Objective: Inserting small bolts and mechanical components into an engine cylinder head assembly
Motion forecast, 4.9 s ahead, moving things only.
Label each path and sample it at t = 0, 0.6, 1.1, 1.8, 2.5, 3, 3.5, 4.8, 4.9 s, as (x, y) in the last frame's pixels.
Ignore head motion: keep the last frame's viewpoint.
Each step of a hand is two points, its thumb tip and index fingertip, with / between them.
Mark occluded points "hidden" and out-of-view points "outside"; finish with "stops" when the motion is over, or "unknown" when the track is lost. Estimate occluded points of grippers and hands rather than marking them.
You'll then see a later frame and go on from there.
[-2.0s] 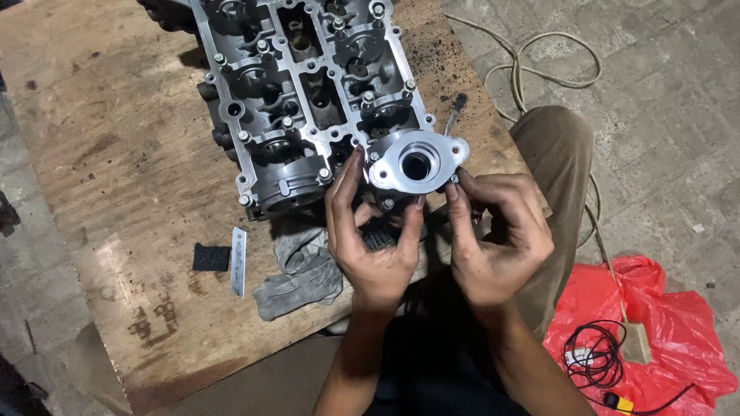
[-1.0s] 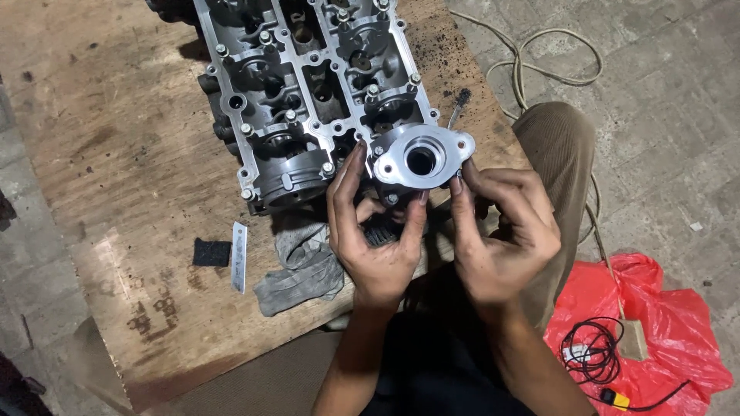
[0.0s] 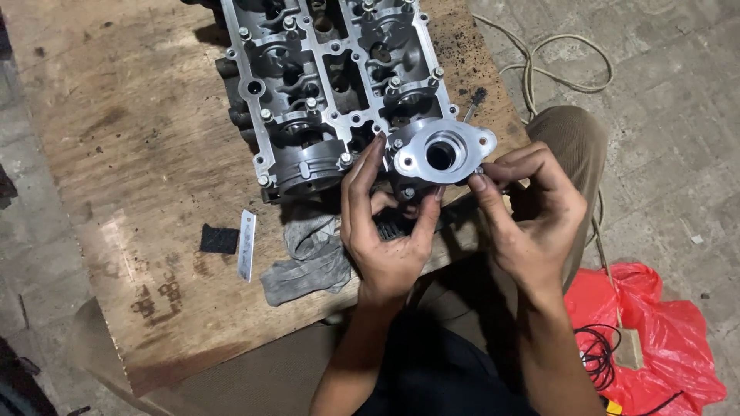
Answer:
left hand: (438, 193)/(374, 146) (426, 194)/(381, 151) (366, 136)/(378, 129) (371, 146)/(376, 131) (360, 144)/(382, 131) (371, 136)/(384, 135) (361, 130)/(372, 129) (363, 122)/(375, 134) (369, 137)/(373, 134)
right hand: (471, 182)/(494, 181) (474, 181)/(497, 173) (472, 181)/(488, 171) (473, 185)/(487, 166) (473, 182)/(487, 165) (474, 180)/(488, 163) (474, 178)/(492, 166) (471, 181)/(486, 163) (474, 185)/(487, 163)

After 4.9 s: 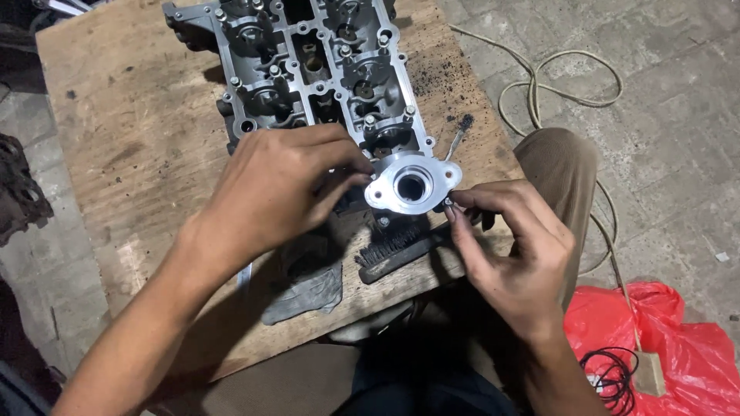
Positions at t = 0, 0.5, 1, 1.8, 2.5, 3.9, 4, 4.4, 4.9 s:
left hand: (352, 169)/(356, 166) (336, 160)/(375, 169) (349, 168)/(366, 171) (353, 179)/(361, 169) (360, 180)/(361, 168) (338, 145)/(372, 162) (342, 138)/(360, 142) (319, 207)/(311, 191) (382, 221)/(357, 184)
right hand: (453, 215)/(462, 195) (446, 221)/(462, 195) (442, 215)/(461, 217) (439, 211)/(460, 198) (444, 215)/(457, 197) (472, 204)/(467, 198) (465, 203)/(475, 200) (463, 206)/(467, 194) (452, 217)/(465, 210)

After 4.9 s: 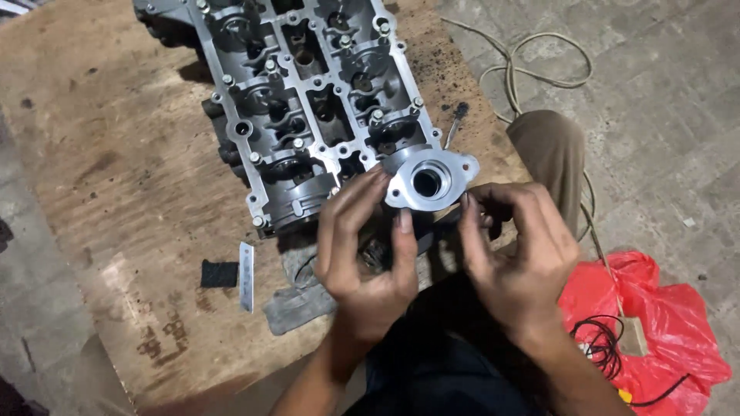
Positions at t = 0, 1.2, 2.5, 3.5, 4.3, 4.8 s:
left hand: (403, 213)/(378, 178) (401, 231)/(369, 197) (402, 230)/(367, 196) stops

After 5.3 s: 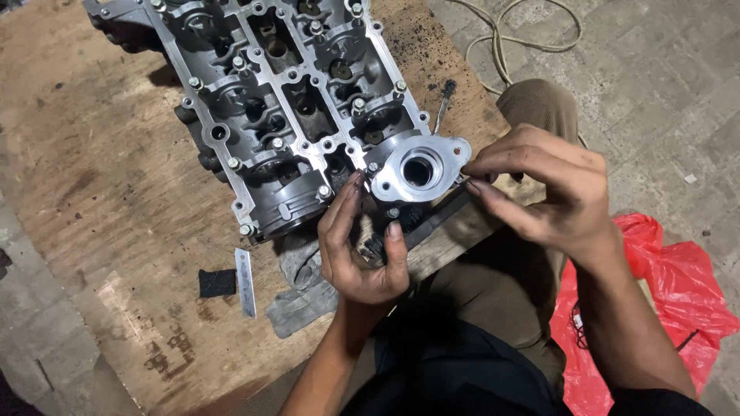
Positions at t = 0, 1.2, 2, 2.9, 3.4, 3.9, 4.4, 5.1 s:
left hand: (391, 225)/(353, 192) (391, 222)/(353, 190) (393, 223)/(354, 188) (394, 219)/(353, 189) (398, 221)/(360, 190) (401, 220)/(363, 188) (418, 213)/(373, 161) (380, 232)/(366, 220)
right hand: (471, 189)/(476, 171) (463, 185)/(473, 171) (470, 186)/(479, 165) (461, 193)/(472, 176) (460, 191)/(480, 162) (460, 187)/(479, 184) (502, 141)/(497, 139) (383, 151)/(385, 144)

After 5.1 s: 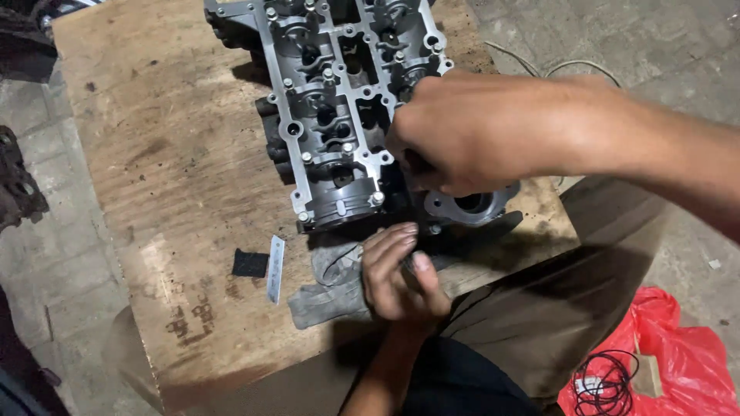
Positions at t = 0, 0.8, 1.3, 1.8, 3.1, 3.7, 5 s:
right hand: (442, 186)/(444, 180) (426, 176)/(428, 187) (430, 180)/(437, 189) (433, 168)/(451, 180) (424, 173)/(441, 182) (434, 171)/(447, 184) (424, 190)/(433, 199)

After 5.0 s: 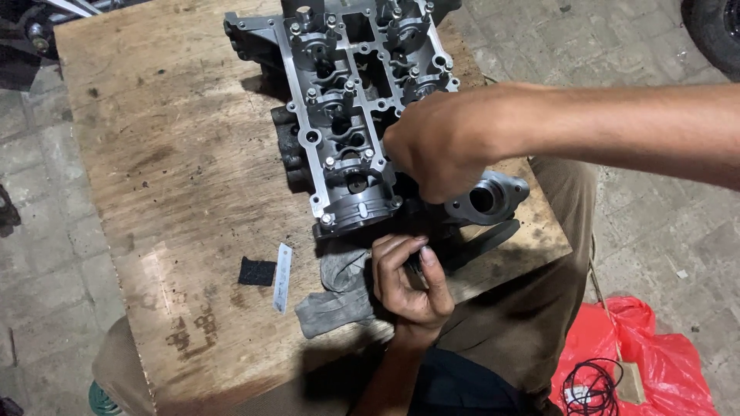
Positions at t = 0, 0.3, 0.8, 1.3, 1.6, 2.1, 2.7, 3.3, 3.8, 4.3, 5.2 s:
left hand: (426, 251)/(423, 241) (422, 249)/(422, 241) (422, 249)/(420, 240) (420, 250)/(418, 242) (419, 249)/(418, 241) (378, 298)/(372, 289) (405, 202)/(450, 191) (422, 204)/(427, 210) (406, 195)/(446, 196) (396, 183)/(439, 191) (401, 195)/(437, 193)
right hand: (444, 191)/(451, 199) (443, 188)/(446, 191) (439, 179)/(444, 188) (435, 183)/(438, 195) (436, 180)/(448, 193) (559, 192)/(571, 193) (530, 218)/(531, 229) (525, 218)/(525, 231) stops

